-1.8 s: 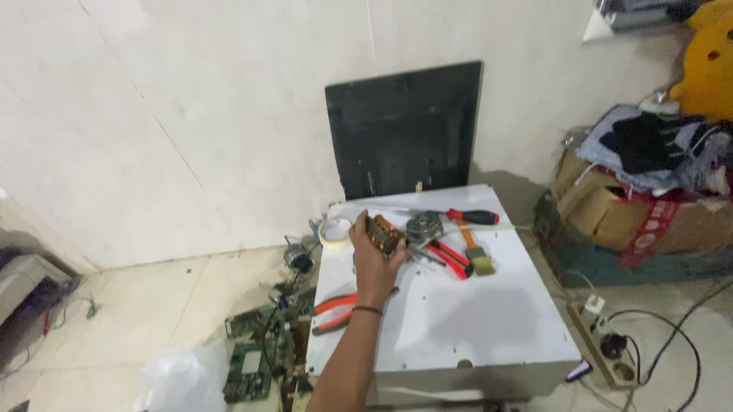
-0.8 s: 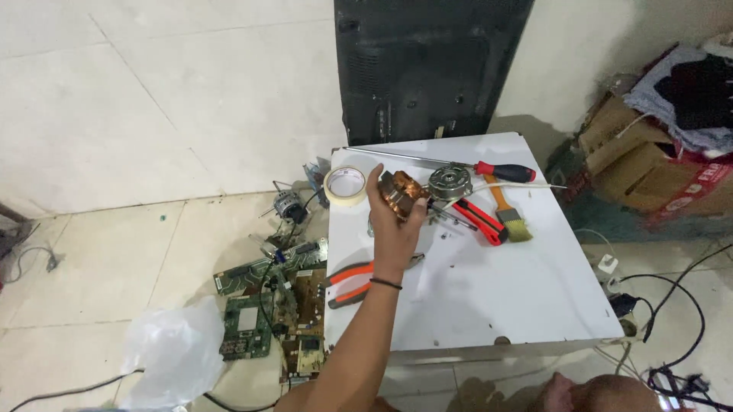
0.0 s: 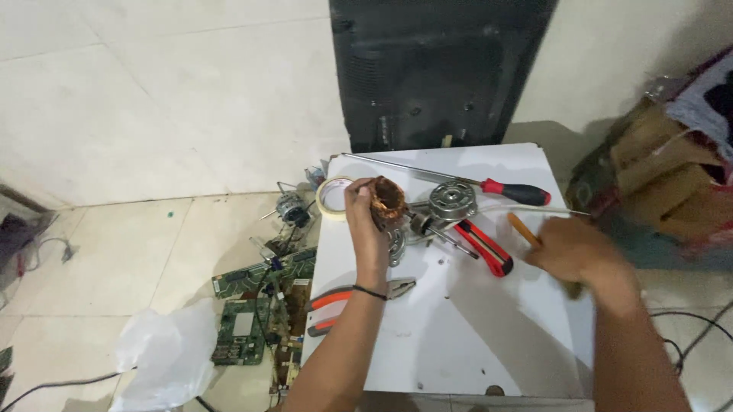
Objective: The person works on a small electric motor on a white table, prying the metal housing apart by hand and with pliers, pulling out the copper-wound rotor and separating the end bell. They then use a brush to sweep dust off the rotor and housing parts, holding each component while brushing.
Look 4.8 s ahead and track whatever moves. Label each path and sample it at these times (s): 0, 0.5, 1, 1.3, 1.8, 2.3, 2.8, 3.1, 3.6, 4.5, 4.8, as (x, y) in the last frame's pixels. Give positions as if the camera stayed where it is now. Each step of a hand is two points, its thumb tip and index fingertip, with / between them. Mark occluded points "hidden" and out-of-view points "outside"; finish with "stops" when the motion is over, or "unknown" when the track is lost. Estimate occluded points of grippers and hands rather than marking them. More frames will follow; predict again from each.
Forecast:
copper-wound motor stator: (387, 200) (397, 211) (404, 212) (411, 218) (421, 228) (423, 233) (425, 236) (426, 238) (422, 232) (420, 229) (432, 226)
orange-handled paintbrush: (543, 252) (479, 198) (479, 220) (495, 211) (493, 203) (490, 203) (492, 202) (498, 197) (502, 195) (505, 194) (508, 187)
left hand: (363, 187)/(372, 182) (379, 190)/(393, 183) (395, 190)/(400, 183) (403, 197)/(407, 188) (414, 200)/(425, 194) (418, 207)/(430, 187) (423, 217)/(425, 184) (427, 220)/(426, 185) (424, 215)/(421, 183) (419, 211)/(419, 181) (428, 213)/(427, 180)
right hand: (527, 260)/(543, 258) (459, 201)/(459, 187) (462, 217)/(456, 206) (475, 207)/(466, 199) (482, 196)/(471, 187) (485, 194)/(472, 188) (487, 194)/(475, 187) (484, 193)/(474, 186) (488, 190)/(475, 183) (495, 185)/(483, 179) (496, 185)/(485, 181)

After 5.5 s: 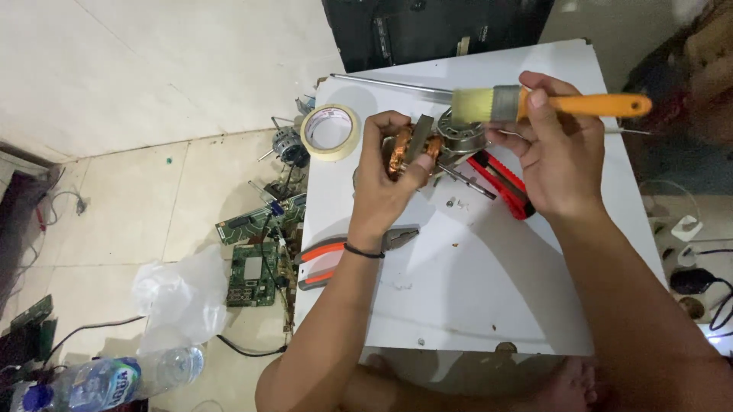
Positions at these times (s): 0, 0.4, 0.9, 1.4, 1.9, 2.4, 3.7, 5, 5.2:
copper-wound motor stator: (413, 150) (423, 150) (426, 160) (435, 162) (442, 161) (440, 155) (432, 159) (441, 166) (441, 165)
orange-handled paintbrush: (547, 105) (544, 106) (543, 111) (550, 108) (562, 101) (553, 113) (553, 107) (557, 97) (557, 108)
left hand: (426, 158)/(404, 124) (446, 173)/(421, 119) (432, 185)/(428, 119) (471, 182)/(432, 116) (469, 187)/(441, 109) (470, 187)/(439, 102) (465, 185)/(424, 93) (468, 195)/(456, 123) (465, 197)/(455, 126)
right hand: (536, 97)/(518, 88) (535, 98)/(513, 98) (536, 98)/(511, 96) (534, 102)/(517, 100) (540, 101)/(522, 99) (536, 103)/(520, 108) (541, 100)/(521, 107) (553, 90)/(523, 99) (556, 88)/(525, 102)

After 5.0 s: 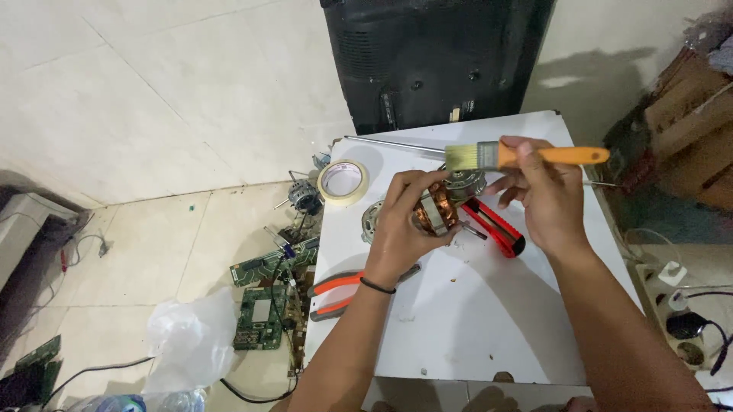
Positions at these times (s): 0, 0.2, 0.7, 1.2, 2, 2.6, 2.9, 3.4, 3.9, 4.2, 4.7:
copper-wound motor stator: (434, 208) (434, 208) (431, 205) (432, 201) (421, 198) (418, 199) (422, 196) (434, 198) (436, 200) stops
orange-handled paintbrush: (525, 156) (525, 164) (525, 162) (533, 163) (518, 161) (516, 179) (508, 178) (472, 204) stops
left hand: (458, 233)/(445, 174) (455, 235)/(444, 176) (457, 233)/(433, 167) (456, 229)/(430, 169) (447, 223)/(419, 167) (448, 222)/(416, 167) (453, 224)/(415, 166) (452, 231)/(421, 172) (452, 234)/(428, 169) stops
right hand: (521, 151)/(499, 157) (523, 149)/(501, 159) (521, 149)/(503, 158) (523, 150)/(508, 164) (510, 157)/(495, 168) (515, 157)/(502, 167) (504, 155)/(493, 170) (452, 212)/(445, 196) (460, 216)/(456, 215) (461, 218)/(455, 211) (464, 221)/(456, 213)

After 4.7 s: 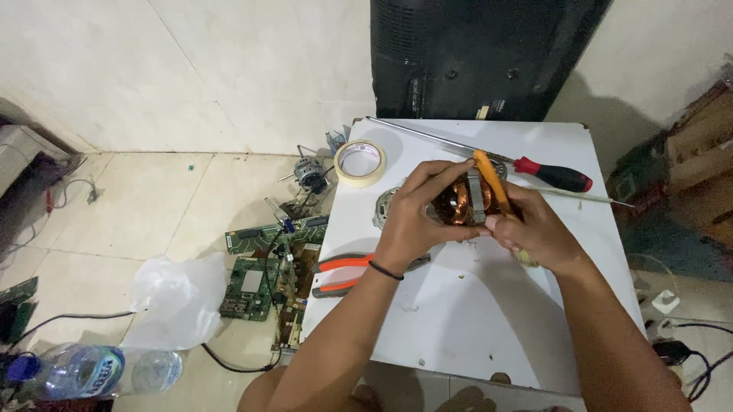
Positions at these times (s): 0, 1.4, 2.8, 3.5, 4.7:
copper-wound motor stator: (470, 198) (452, 193) (457, 191) (458, 197) (449, 190)
orange-handled paintbrush: (505, 207) (513, 200) (523, 193) (513, 201) (516, 203)
left hand: (480, 236)/(473, 164) (470, 214)/(460, 156) (484, 221)/(459, 160) (467, 213)/(463, 163) (467, 211)/(454, 160)
right hand: (491, 221)/(481, 212) (479, 202)/(482, 194) (490, 189)/(487, 188) (477, 208)/(488, 194) (481, 202)/(485, 189)

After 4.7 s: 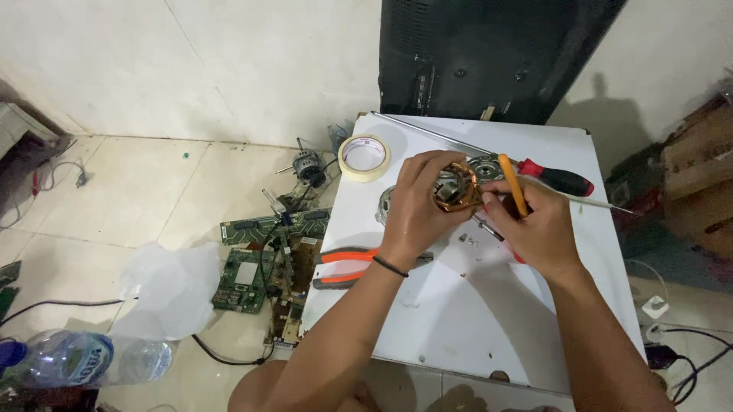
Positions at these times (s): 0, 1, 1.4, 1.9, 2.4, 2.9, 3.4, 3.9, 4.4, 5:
copper-wound motor stator: (455, 188) (489, 192) (508, 178) (499, 183) (489, 184) (495, 182) (482, 201) (443, 160) (440, 164) (449, 173)
orange-handled paintbrush: (520, 204) (522, 200) (536, 194) (530, 197) (524, 197) (530, 195) (520, 196) (544, 162) (560, 153) (554, 160)
roll of masking tape: (363, 157) (363, 157) (368, 140) (201, 187) (126, 262) hidden hidden hidden hidden hidden
left hand: (472, 209)/(463, 158) (447, 199)/(444, 148) (362, 163)/(354, 152) (267, 191)/(241, 189) (201, 230)/(177, 230) (228, 191)/(166, 169) (497, 239)/(494, 153) (473, 183)/(444, 132) (470, 185)/(440, 130) (467, 200)/(444, 137)
right hand: (485, 201)/(489, 188) (497, 187)/(496, 203) (521, 172)/(512, 190) (512, 178)/(503, 193) (512, 177)/(506, 197) (510, 176)/(506, 197) (495, 185)/(486, 202) (539, 141)/(514, 144) (562, 134)/(526, 144) (517, 152)/(516, 140)

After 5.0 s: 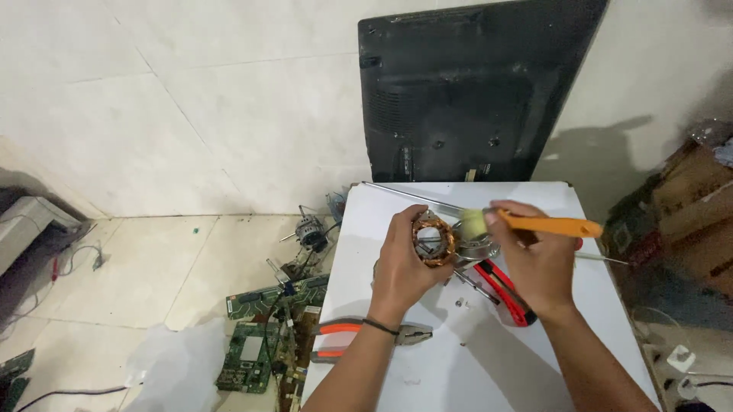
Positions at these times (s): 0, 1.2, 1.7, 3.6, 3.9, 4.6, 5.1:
copper-wound motor stator: (433, 240) (450, 256) (449, 251) (451, 240) (439, 233) (404, 219) (350, 219)
orange-handled paintbrush: (529, 224) (548, 214) (543, 218) hidden hidden (555, 214) (546, 219)
left hand: (453, 265)/(423, 208) (458, 286)/(445, 224) (464, 279)/(449, 218) (471, 270)/(438, 214) (461, 257)/(423, 206) (388, 212)/(394, 190) (316, 222)/(343, 204)
right hand: (493, 219)/(491, 206) (504, 214)/(498, 204) (524, 210)/(514, 202) unknown

